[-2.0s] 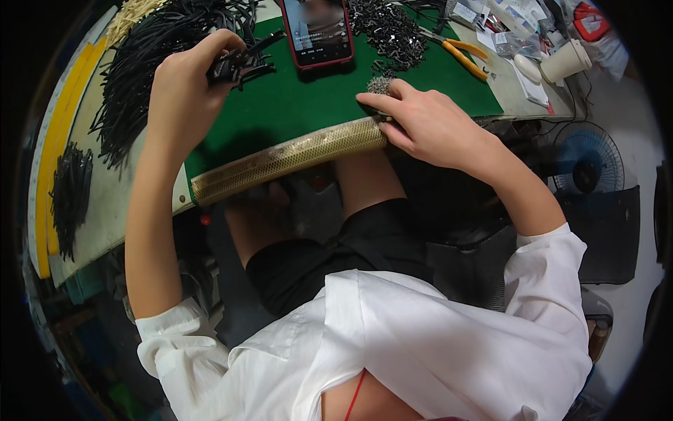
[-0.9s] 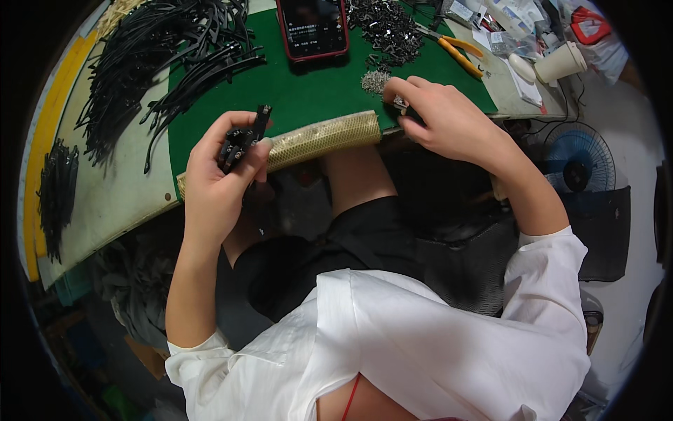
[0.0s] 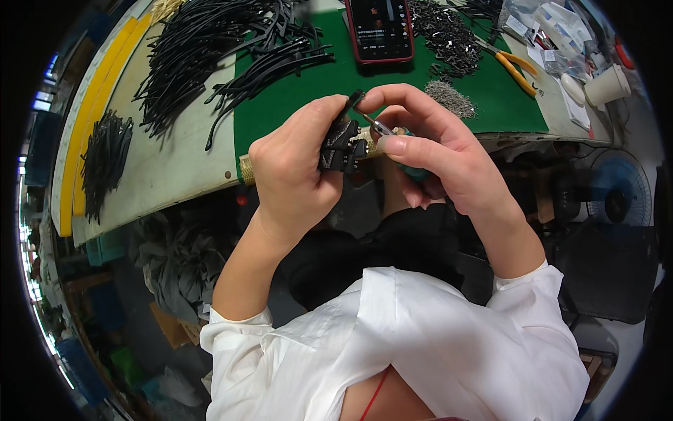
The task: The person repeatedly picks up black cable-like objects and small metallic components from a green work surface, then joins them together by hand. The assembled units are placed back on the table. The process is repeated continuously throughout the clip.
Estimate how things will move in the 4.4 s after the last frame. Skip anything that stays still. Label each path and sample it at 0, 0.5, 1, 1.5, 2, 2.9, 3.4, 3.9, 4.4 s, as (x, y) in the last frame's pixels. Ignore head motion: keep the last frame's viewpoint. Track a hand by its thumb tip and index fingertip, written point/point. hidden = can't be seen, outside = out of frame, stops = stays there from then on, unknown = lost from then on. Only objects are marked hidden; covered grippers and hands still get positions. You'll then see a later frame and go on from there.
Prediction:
teal-handled screwdriver: (405, 154) (386, 149) (431, 134) (466, 122) (456, 116) (425, 131) (394, 139) (448, 136) (472, 125)
bundle of black eyeglass temple arms: (341, 145) (343, 149) (295, 60) (291, 64) (294, 93) (348, 131) (353, 146) (273, 72) (261, 74)
left hand: (336, 140)/(344, 103) (334, 143)/(341, 107) (281, 65)/(283, 48) (315, 75)/(315, 50) (327, 97)/(324, 78) (360, 120)/(357, 89) (337, 137)/(351, 91) (255, 78)/(260, 70) (275, 77)/(271, 61)
right hand: (385, 141)/(364, 110) (376, 127)/(374, 105) (408, 137)/(423, 88) (462, 130)/(455, 111) (454, 119)/(445, 103) (405, 133)/(385, 94) (389, 123)/(392, 99) (422, 138)/(435, 96) (469, 135)/(463, 114)

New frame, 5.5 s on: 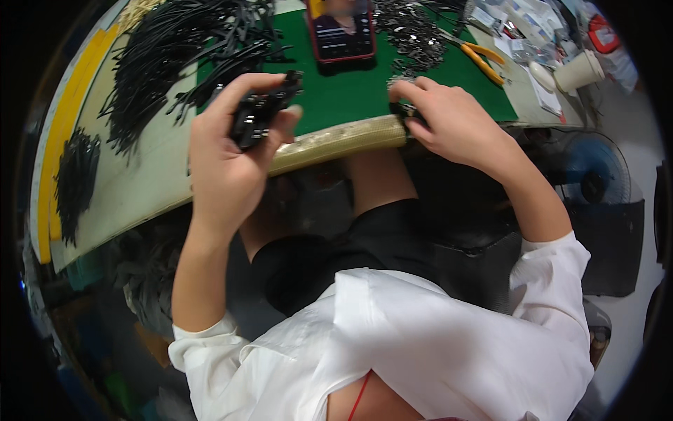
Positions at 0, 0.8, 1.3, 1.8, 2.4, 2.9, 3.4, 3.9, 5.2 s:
teal-handled screwdriver: (409, 112) (364, 154) (388, 143) (434, 112) (432, 115) (421, 114) (413, 111) (371, 149) (403, 139)
bundle of black eyeglass temple arms: (256, 114) (306, 146) (205, 100) (207, 105) (229, 143) (258, 136) (251, 134) (305, 151) (221, 50)
left hand: (291, 113)/(285, 82) (297, 142)/(303, 98) (192, 116)/(195, 87) (216, 113)/(207, 103) (255, 156)/(263, 138) (280, 141)/(286, 124) (283, 139)/(280, 111) (296, 151)/(299, 108) (226, 59)/(215, 47)
right hand: (414, 118)/(399, 99) (353, 120)/(339, 117) (368, 150)/(375, 102) (429, 117)/(418, 93) (432, 125)/(419, 99) (419, 121)/(412, 102) (415, 115)/(404, 99) (355, 144)/(330, 113) (380, 148)/(384, 104)

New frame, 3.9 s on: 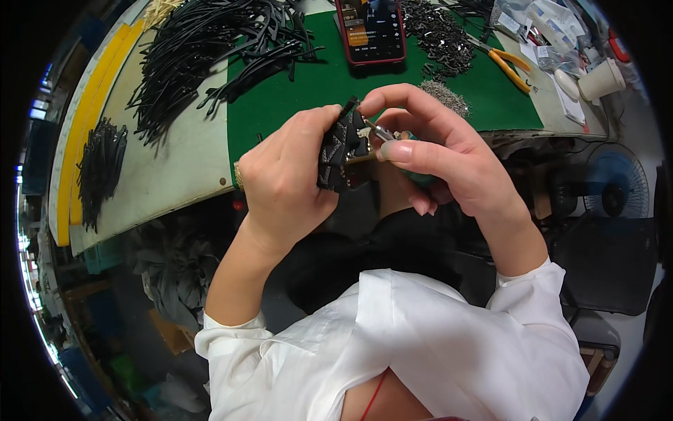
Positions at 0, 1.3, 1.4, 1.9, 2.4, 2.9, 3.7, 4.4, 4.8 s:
teal-handled screwdriver: (405, 153) (433, 144) (438, 142) (445, 132) (459, 123) (447, 118) (433, 121) (392, 161) (384, 143)
bundle of black eyeglass temple arms: (340, 151) (253, 47) (250, 56) (268, 84) (215, 71) (221, 75) (304, 106) (329, 159) (280, 98)
left hand: (329, 150)/(335, 109) (258, 56)/(247, 44) (262, 67)/(248, 53) (272, 97)/(260, 80) (233, 71)/(229, 66) (257, 66)/(256, 67) (326, 94)/(315, 70) (351, 140)/(332, 93) (271, 106)/(272, 72)
right hand: (390, 147)/(366, 115) (411, 151)/(416, 108) (418, 149)/(422, 109) (429, 137)/(430, 103) (453, 131)/(447, 110) (442, 125)/(437, 105) (414, 121)/(393, 90) (384, 121)/(360, 109) (360, 146)/(375, 103)

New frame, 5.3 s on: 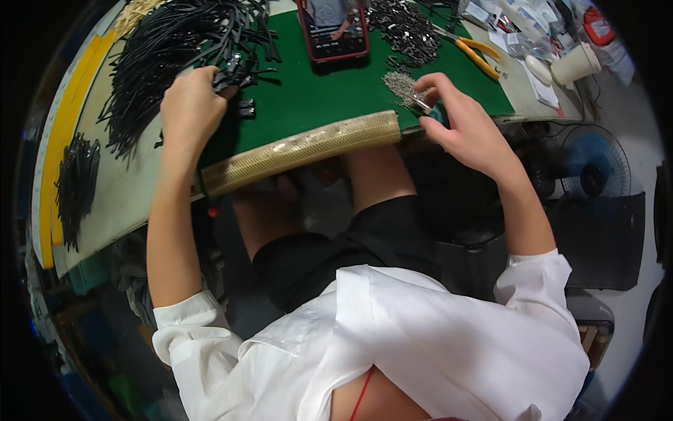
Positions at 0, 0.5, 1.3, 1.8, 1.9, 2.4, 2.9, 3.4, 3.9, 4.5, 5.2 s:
teal-handled screwdriver: (431, 111) (422, 111) (394, 116) (352, 155) (348, 154) (345, 117) (435, 97) (436, 108) (416, 109) (411, 112) (364, 149)
bundle of black eyeglass temple arms: (226, 79) (187, 69) (261, 130) (285, 162) (286, 160) (291, 107) (245, 75) (185, 50) (227, 84) (244, 89) (282, 154)
left hand: (229, 84)/(217, 78) (222, 65)/(209, 58) (285, 119)/(275, 92) (295, 145)/(288, 101) (296, 148)/(288, 104) (275, 115)/(281, 84) (233, 78)/(228, 73) (201, 56)/(205, 26) (256, 79)/(270, 45) (281, 93)/(273, 59) (283, 132)/(291, 93)
right hand: (424, 117)/(421, 94) (419, 119)/(410, 101) (380, 125)/(357, 97) (337, 119)/(317, 111) (337, 118)/(323, 114) (328, 127)/(335, 81) (416, 105)/(407, 83) (431, 119)/(418, 90) (416, 120)/(403, 101) (412, 119)/(398, 101) (350, 139)/(314, 106)

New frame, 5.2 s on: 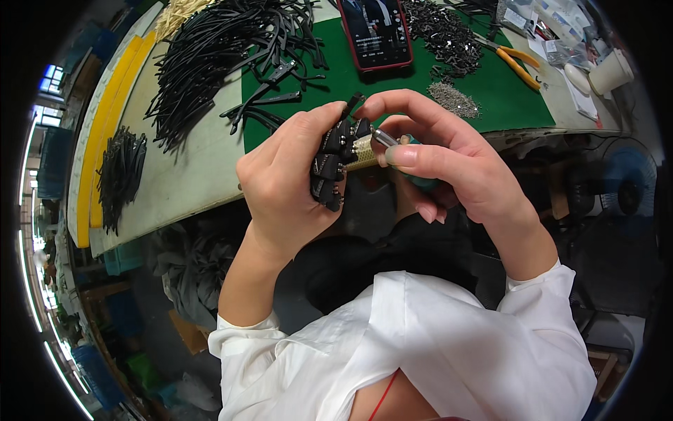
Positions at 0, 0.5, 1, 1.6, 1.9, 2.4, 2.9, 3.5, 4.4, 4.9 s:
teal-handled screwdriver: (410, 160) (405, 173) (406, 156) (477, 123) (471, 131) (468, 134) (461, 128) (411, 162) (425, 159) (434, 143)
bundle of black eyeglass temple arms: (333, 161) (341, 172) (251, 103) (271, 73) (253, 65) (270, 83) (291, 115) (337, 168) (139, 164) (125, 153)
left hand: (335, 139)/(342, 104) (350, 156)/(344, 113) (265, 99)/(257, 74) (274, 83)/(268, 72) (260, 78)/(266, 60) (287, 73)/(287, 56) (322, 113)/(311, 86) (342, 140)/(342, 109) (171, 140)/(153, 140) (157, 131)/(132, 130)
right hand: (398, 151)/(364, 117) (395, 138)/(375, 130) (381, 168)/(390, 108) (460, 127)/(463, 93) (470, 140)/(458, 119) (467, 141)/(456, 121) (465, 136)/(450, 116) (397, 156)/(367, 121) (402, 163)/(400, 113) (416, 153)/(412, 120)

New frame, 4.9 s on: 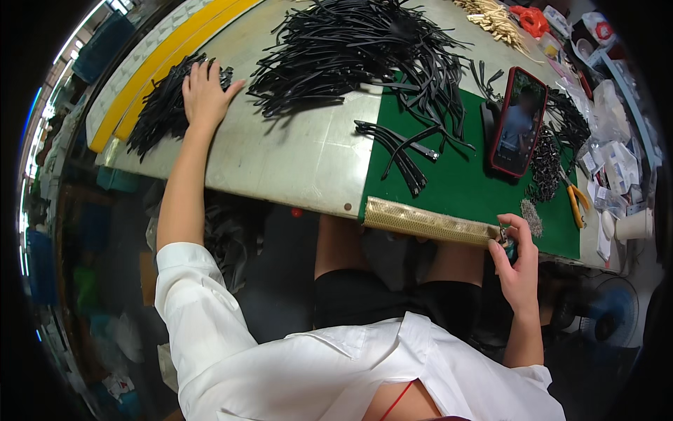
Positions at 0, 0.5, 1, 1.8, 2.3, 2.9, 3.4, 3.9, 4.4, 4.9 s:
teal-handled screwdriver: (508, 245) (508, 247) (513, 254) (512, 250) (517, 256) (519, 261) (513, 255) (517, 257) (541, 255) (537, 241)
bundle of black eyeglass temple arms: (210, 84) (227, 78) (227, 78) hidden hidden hidden hidden hidden hidden hidden
large bunch of black eyeglass temple arms: (303, 84) (303, 84) (322, 70) (354, 86) (362, 84) (367, 83) (397, 119) (393, 129) stops
single black eyeglass temple arm: hidden hidden hidden hidden hidden hidden hidden hidden (240, 63) (430, 199)
left hand: (241, 81)/(214, 63) (255, 51)/(230, 28) (300, 100)/(295, 29) (332, 105)/(332, 46) (339, 106)/(340, 42) (327, 94)/(342, 39) (386, 126)/(389, 60) (256, 59)/(243, 60) (224, 65)/(224, 59) (420, 203)/(425, 192)
right hand: (492, 246)/(500, 219) (492, 245)/(499, 223) (497, 253)/(505, 232) (496, 249)/(503, 227) (499, 255)/(507, 234) (503, 258)/(513, 236) (498, 253)/(504, 233) (501, 253)/(507, 234) (527, 253)/(536, 234) (528, 250)/(535, 222)

